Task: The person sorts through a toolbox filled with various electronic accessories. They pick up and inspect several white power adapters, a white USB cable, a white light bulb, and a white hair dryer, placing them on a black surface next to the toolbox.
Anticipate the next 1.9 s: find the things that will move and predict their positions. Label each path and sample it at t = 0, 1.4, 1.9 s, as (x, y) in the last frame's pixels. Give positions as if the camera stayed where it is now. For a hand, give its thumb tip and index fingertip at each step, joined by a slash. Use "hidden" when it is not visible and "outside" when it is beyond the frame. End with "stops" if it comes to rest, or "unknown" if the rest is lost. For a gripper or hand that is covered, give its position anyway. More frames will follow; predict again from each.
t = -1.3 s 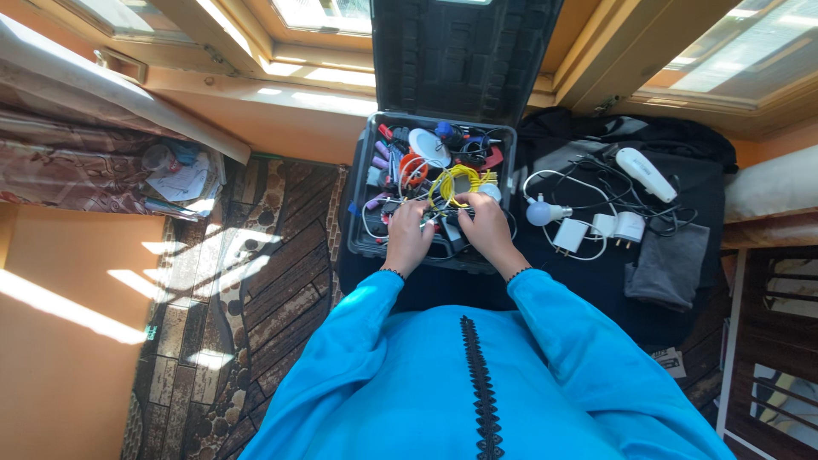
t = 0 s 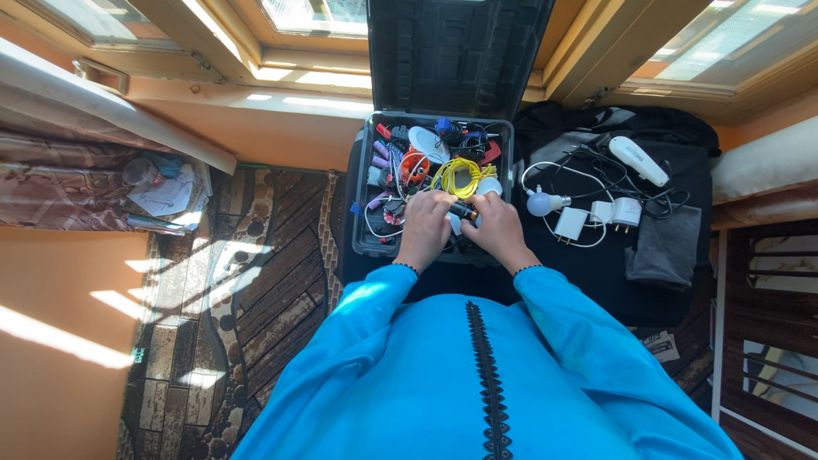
coiled yellow wire with black bulb socket: (460, 183) (489, 194) (494, 197)
left hand: (445, 220)/(453, 200) (468, 179)/(471, 174) (505, 193)/(496, 183)
right hand: (463, 223)/(471, 203) (560, 161)/(537, 159) (551, 170)/(530, 172)

